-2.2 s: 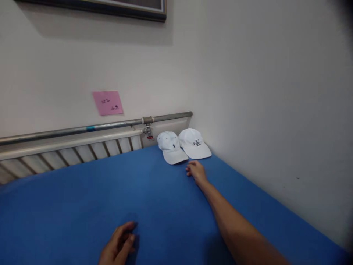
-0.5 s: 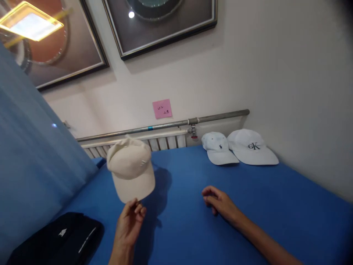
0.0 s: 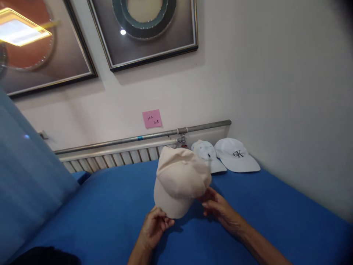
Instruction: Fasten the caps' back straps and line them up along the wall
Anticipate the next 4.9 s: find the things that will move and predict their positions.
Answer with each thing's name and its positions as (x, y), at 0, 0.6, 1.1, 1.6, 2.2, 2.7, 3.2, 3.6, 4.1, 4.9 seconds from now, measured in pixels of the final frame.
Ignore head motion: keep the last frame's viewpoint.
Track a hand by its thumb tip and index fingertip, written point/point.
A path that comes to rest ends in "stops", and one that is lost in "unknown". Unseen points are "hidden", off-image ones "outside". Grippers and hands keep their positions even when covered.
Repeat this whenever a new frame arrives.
beige baseball cap: (180, 180) (190, 251) (182, 229) (180, 233) (167, 232) (165, 236) (172, 236) (166, 236) stops
left hand: (167, 213)/(163, 212) (157, 203)/(158, 197) (169, 240)/(179, 224) (156, 231)/(158, 231) (148, 214)/(149, 212) (148, 215)/(150, 214) (152, 223)/(154, 222) (154, 221)/(156, 219) (156, 221)/(157, 219) (157, 220)/(157, 220)
right hand: (203, 202)/(197, 188) (197, 210)/(200, 212) (202, 203)/(201, 205) (204, 205)/(201, 206) outside (183, 240)/(178, 246) (196, 204)/(193, 204) (179, 214)/(183, 213) (175, 223)/(177, 221) (172, 226)/(174, 224)

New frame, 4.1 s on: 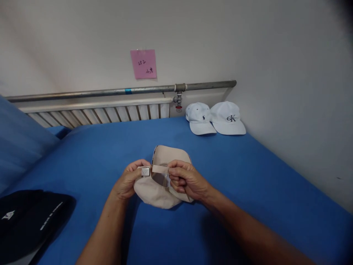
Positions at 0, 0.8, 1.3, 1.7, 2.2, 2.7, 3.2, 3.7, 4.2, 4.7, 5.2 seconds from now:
left hand: (149, 169)/(149, 168) (150, 168)/(149, 169) (150, 168)/(150, 164) (153, 168)/(152, 166) (154, 171)/(153, 168) (155, 173)/(155, 169) (155, 172)/(154, 169) (158, 180)/(155, 170) (158, 180)/(157, 169) (157, 179)/(157, 168) (158, 180)/(160, 168)
right hand: (168, 170)/(170, 169) (165, 173)/(166, 171) (164, 171)/(165, 172) (165, 172)/(169, 176) (164, 174)/(162, 174) (162, 175)/(165, 180) (164, 176)/(165, 179) (165, 176)/(167, 180) (166, 175)/(168, 180) (170, 171)/(169, 173) (165, 187)/(161, 187)

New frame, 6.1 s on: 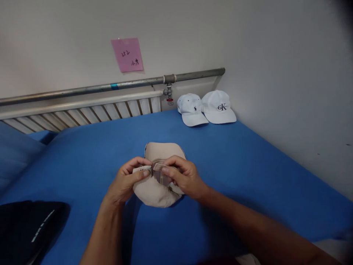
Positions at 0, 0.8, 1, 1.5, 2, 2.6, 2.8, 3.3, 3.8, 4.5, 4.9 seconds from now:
beige baseball cap: (157, 177) (159, 177) (159, 177) (159, 178) (160, 178) stops
left hand: (150, 172)/(149, 165) (149, 171)/(148, 166) (149, 170)/(148, 165) (150, 169)/(149, 164) (156, 179)/(154, 166) (155, 177)/(153, 166) (156, 179)/(155, 167) (158, 181)/(157, 170) (161, 181)/(160, 170) (156, 175)/(152, 173) (157, 176)/(154, 185)
right hand: (163, 168)/(164, 171) (159, 171)/(162, 175) (159, 172)/(162, 176) (159, 170)/(161, 175) (159, 170)/(161, 175) (163, 173)/(163, 165) (164, 173)/(164, 165) (164, 176)/(163, 166) (163, 174)/(166, 166) (161, 182)/(155, 177) (162, 179)/(157, 175)

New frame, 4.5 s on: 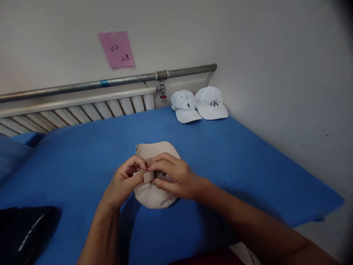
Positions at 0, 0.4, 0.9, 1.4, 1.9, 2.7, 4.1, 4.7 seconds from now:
beige baseball cap: (156, 176) (156, 176) (156, 176) (156, 176) (153, 179) (154, 182) (151, 181) (151, 181)
left hand: (148, 173)/(144, 171) (149, 174)/(147, 183) (138, 176)/(135, 186) (145, 179)/(139, 171) (143, 173)/(139, 178) (146, 184)/(139, 187) (148, 185)/(155, 184) (145, 177)/(148, 167)
right hand: (153, 180)/(147, 175) (154, 176)/(149, 172) (157, 175)/(151, 171) (153, 173)/(156, 166) (152, 181)/(150, 169) (150, 184)/(157, 182) (152, 173)/(153, 171) (156, 172)/(157, 172)

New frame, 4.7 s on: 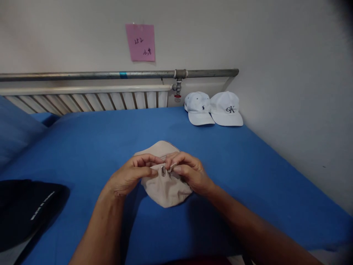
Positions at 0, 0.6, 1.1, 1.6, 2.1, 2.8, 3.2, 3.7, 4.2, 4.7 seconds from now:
left hand: (159, 172)/(162, 162) (162, 164)/(158, 159) (167, 170)/(163, 165) (165, 171)/(160, 169) (165, 172)/(162, 171) (161, 176)/(160, 170) (161, 179)/(163, 171) (160, 169)/(156, 165) (167, 181)/(169, 173) (165, 188)/(173, 170)
right hand: (172, 169)/(173, 169) (168, 170)/(172, 173) (167, 175)/(171, 176) (169, 174)/(170, 171) (169, 173)/(168, 173) (171, 176)/(168, 176) (170, 180)/(165, 177) (174, 171)/(169, 170) (178, 175)/(174, 172) (178, 178)/(174, 178)

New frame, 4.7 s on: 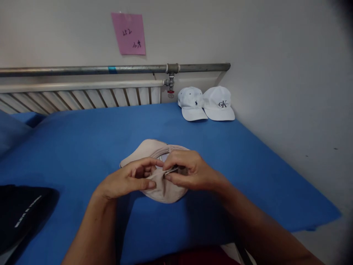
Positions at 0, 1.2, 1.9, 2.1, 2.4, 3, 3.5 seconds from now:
left hand: (156, 185)/(165, 167) (152, 164)/(145, 162) (154, 167)/(147, 165) (153, 172)/(149, 164) (152, 173)/(150, 168) (153, 171)/(152, 173) (157, 173)/(157, 171)
right hand: (169, 174)/(165, 175) (167, 176)/(166, 175) (167, 176)/(167, 177) (167, 174)/(168, 174) (166, 175)/(166, 177) (166, 174)/(167, 176) (169, 167)/(166, 164)

